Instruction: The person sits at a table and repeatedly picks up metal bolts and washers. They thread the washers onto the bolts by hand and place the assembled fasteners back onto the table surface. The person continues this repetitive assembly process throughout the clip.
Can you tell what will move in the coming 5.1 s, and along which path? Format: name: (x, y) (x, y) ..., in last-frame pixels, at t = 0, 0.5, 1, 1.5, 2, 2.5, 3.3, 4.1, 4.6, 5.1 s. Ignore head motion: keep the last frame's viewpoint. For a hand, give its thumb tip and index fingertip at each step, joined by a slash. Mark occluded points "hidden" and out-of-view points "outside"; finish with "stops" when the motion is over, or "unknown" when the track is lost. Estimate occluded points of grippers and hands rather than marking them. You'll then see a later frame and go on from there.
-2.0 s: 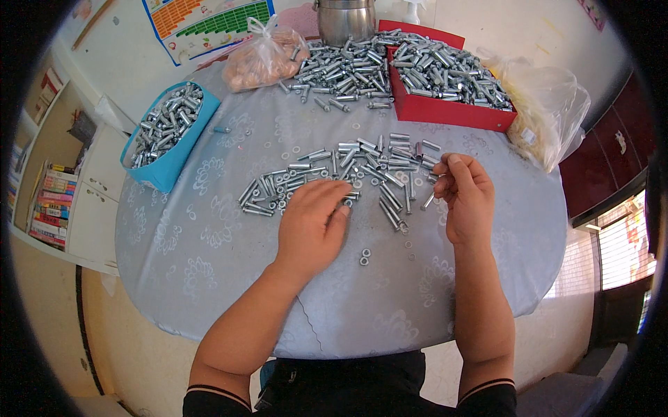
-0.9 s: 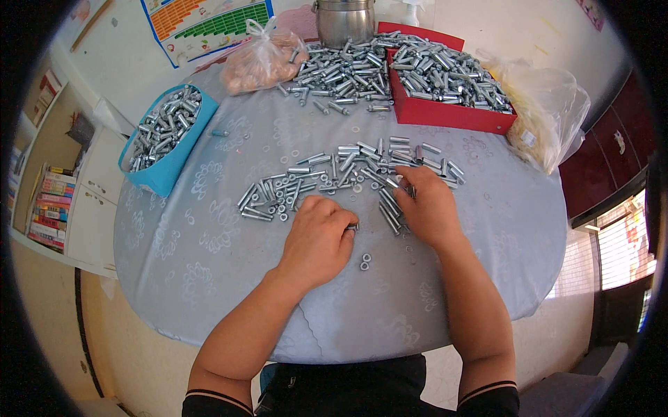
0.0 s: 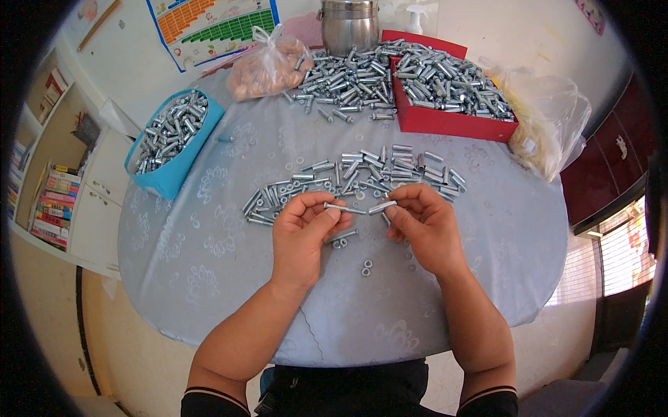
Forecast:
steel bolt: (344, 208) (354, 212) (364, 217) (337, 195) (347, 200) (350, 202) (362, 209) (362, 209) (361, 210) (366, 214)
steel anchor sleeve: (382, 207) (369, 213) (367, 216) (337, 195) (347, 200) (350, 202) (362, 209) (362, 209) (361, 210) (366, 214)
flat steel washer: hidden hidden hidden hidden (404, 193) (403, 192) (380, 206) (371, 208) (371, 209) (377, 213)
left hand: (332, 211)/(331, 197) (344, 215)/(350, 204) (355, 223)/(359, 209) (323, 203)/(327, 193) (332, 207)/(335, 198) (335, 209)/(338, 200) (349, 217)/(352, 205) (347, 216)/(352, 204) (346, 216)/(350, 205) (351, 220)/(355, 207)
right hand: (390, 211)/(392, 198) (385, 215)/(386, 208) (390, 217)/(387, 208) (432, 201)/(431, 196) (417, 199)/(419, 193) (407, 196)/(412, 189) (383, 213)/(385, 207) (414, 206)/(413, 199) (417, 242)/(413, 238) (405, 218)/(405, 211)

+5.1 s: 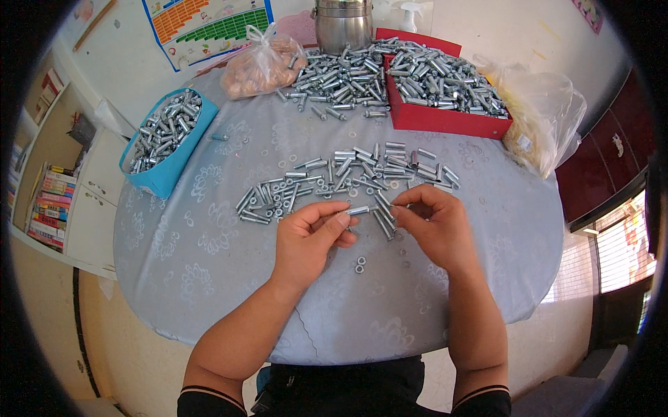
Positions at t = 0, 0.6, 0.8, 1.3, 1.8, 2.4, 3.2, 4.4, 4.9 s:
steel bolt: (358, 211) (361, 214) (362, 216) (345, 199) (325, 188) (325, 188) (359, 213) stops
steel anchor sleeve: (358, 211) (361, 214) (362, 216) (345, 199) (325, 188) (325, 188) (359, 213) stops
flat steel washer: (368, 210) (373, 213) (373, 216) (355, 194) hidden hidden (371, 209) (372, 211) (374, 214)
steel hex nut: (361, 261) (361, 261) (361, 261) (361, 261) (361, 261) (365, 237) (380, 207) (379, 209) (382, 213)
left hand: (343, 217)/(347, 204) (345, 220)/(351, 208) (346, 220)/(354, 208) (331, 211)/(338, 196) (312, 199)/(317, 186) (313, 200)/(317, 188) (344, 220)/(352, 208) stops
right hand: (397, 214)/(397, 208) (378, 220)/(381, 208) (378, 222)/(382, 213) (378, 222)/(379, 216) (372, 261)/(363, 252) (373, 246)/(369, 233) (385, 215)/(383, 200) (390, 202)/(389, 203) (383, 217)/(385, 214)

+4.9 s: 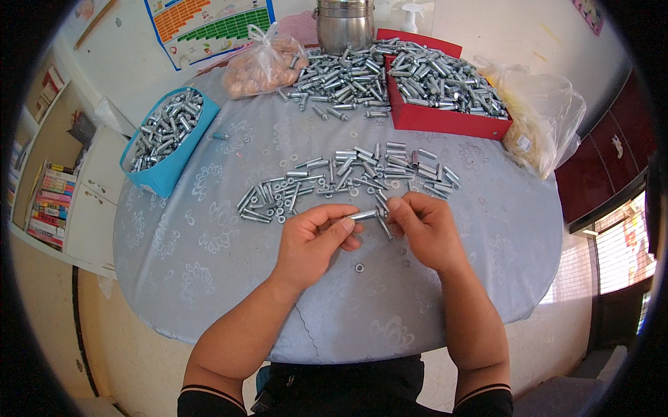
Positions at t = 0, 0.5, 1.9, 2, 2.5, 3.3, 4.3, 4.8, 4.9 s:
steel bolt: (364, 215) (363, 215) (369, 256) (369, 260) hidden hidden hidden hidden hidden
steel anchor sleeve: (364, 215) (363, 215) (369, 256) (369, 260) hidden hidden hidden hidden hidden
left hand: (348, 222)/(357, 211) (349, 221)/(356, 211) (319, 204)/(323, 190) (317, 203)/(321, 189) (314, 202)/(318, 189) (346, 225)/(354, 210) (344, 226)/(347, 213) (330, 212)/(332, 200) (328, 212)/(329, 199)
right hand: (386, 217)/(387, 214) (387, 210)/(388, 217) (386, 243)/(387, 243) (387, 237)/(386, 236) (439, 169)/(423, 166) (462, 164)/(455, 164) (389, 210)/(388, 183) (397, 194)/(397, 171) (412, 186)/(412, 171)

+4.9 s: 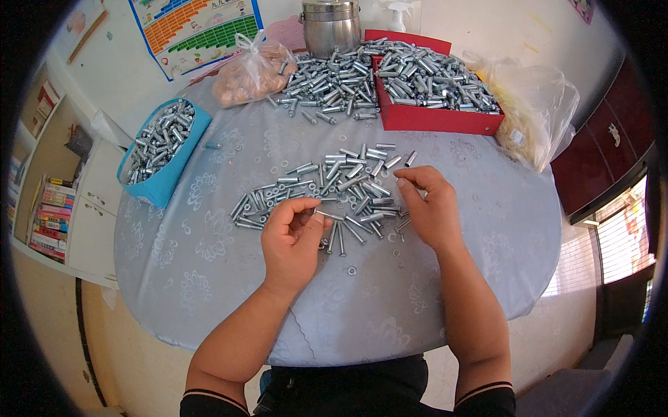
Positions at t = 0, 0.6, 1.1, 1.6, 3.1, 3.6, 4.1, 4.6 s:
steel bolt: (330, 216) (324, 211) (328, 212) (342, 218) (355, 220) (358, 221) stops
left hand: (318, 217)/(318, 204) (309, 214)/(311, 202) (312, 214)/(314, 203) (336, 225)/(340, 210) (339, 227)/(344, 214) (342, 228)/(348, 215) stops
right hand: (401, 187)/(401, 172) (379, 223)/(366, 203) (371, 224)/(365, 210) (367, 220)/(365, 214) (374, 227)/(376, 216) (405, 251)/(400, 244) (390, 222)/(386, 220) (384, 221)/(381, 217)

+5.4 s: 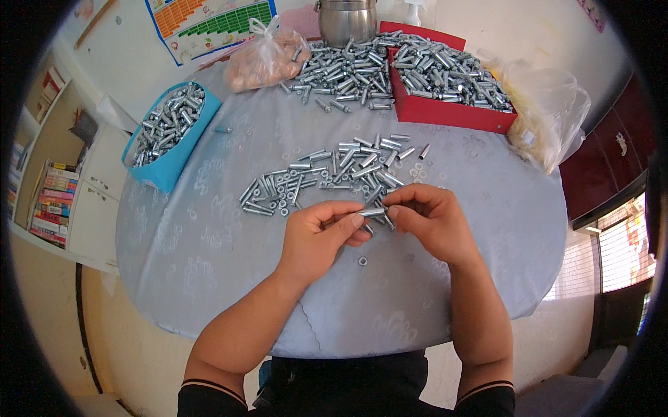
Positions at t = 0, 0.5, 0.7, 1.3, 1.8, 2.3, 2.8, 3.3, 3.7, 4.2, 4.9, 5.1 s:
steel bolt: (371, 213) (355, 195) (355, 196) (366, 205) (369, 210) (369, 208) (371, 210) (369, 213) (369, 214) (367, 211) stops
steel anchor sleeve: (371, 213) (355, 195) (355, 196) (366, 205) (369, 210) stops
steel hex nut: (362, 261) (362, 261) (364, 260) (386, 200) (386, 207) (386, 206) (386, 209) hidden hidden hidden (382, 207) (384, 209)
left hand: (356, 216)/(362, 206) (341, 203)/(344, 190) (342, 204)/(345, 191) (350, 213)/(355, 200) stops
right hand: (391, 213)/(387, 204) (375, 267)/(367, 251) (375, 263)/(368, 251) (392, 209)/(388, 195) (390, 211)/(389, 209) (388, 203)/(388, 210) (386, 213)/(390, 216) (382, 217)/(388, 217) (383, 214)/(388, 213) stops

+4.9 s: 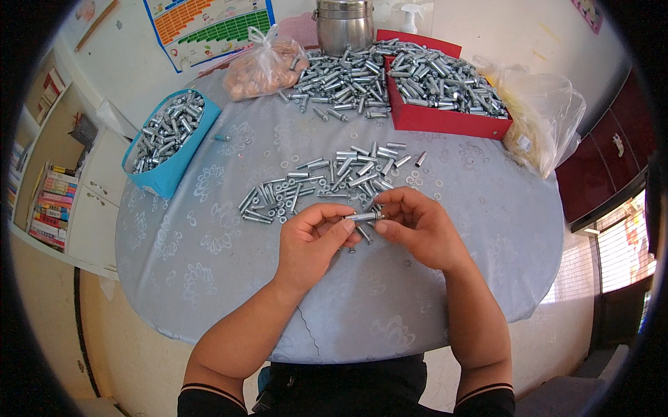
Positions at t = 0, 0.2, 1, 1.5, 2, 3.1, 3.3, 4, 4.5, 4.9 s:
steel bolt: (362, 218) (362, 218) (363, 218) (376, 237) hidden hidden hidden hidden hidden hidden
steel anchor sleeve: (365, 218) (365, 218) (366, 218) (376, 237) hidden hidden hidden hidden hidden hidden
steel bolt: hidden hidden hidden hidden hidden (346, 233) (347, 228) (358, 214) (351, 217) (344, 220)
steel anchor sleeve: hidden hidden hidden hidden hidden hidden (367, 206) (389, 196) (369, 209) (357, 219)
right hand: (380, 221)/(380, 215) (381, 223)/(382, 217) (381, 225)/(381, 216) (384, 223)/(385, 223) (454, 161)/(429, 146) (403, 192)/(402, 184) (384, 208)/(375, 196) (392, 200)/(395, 181) (381, 212)/(381, 198) (373, 222)/(372, 215)

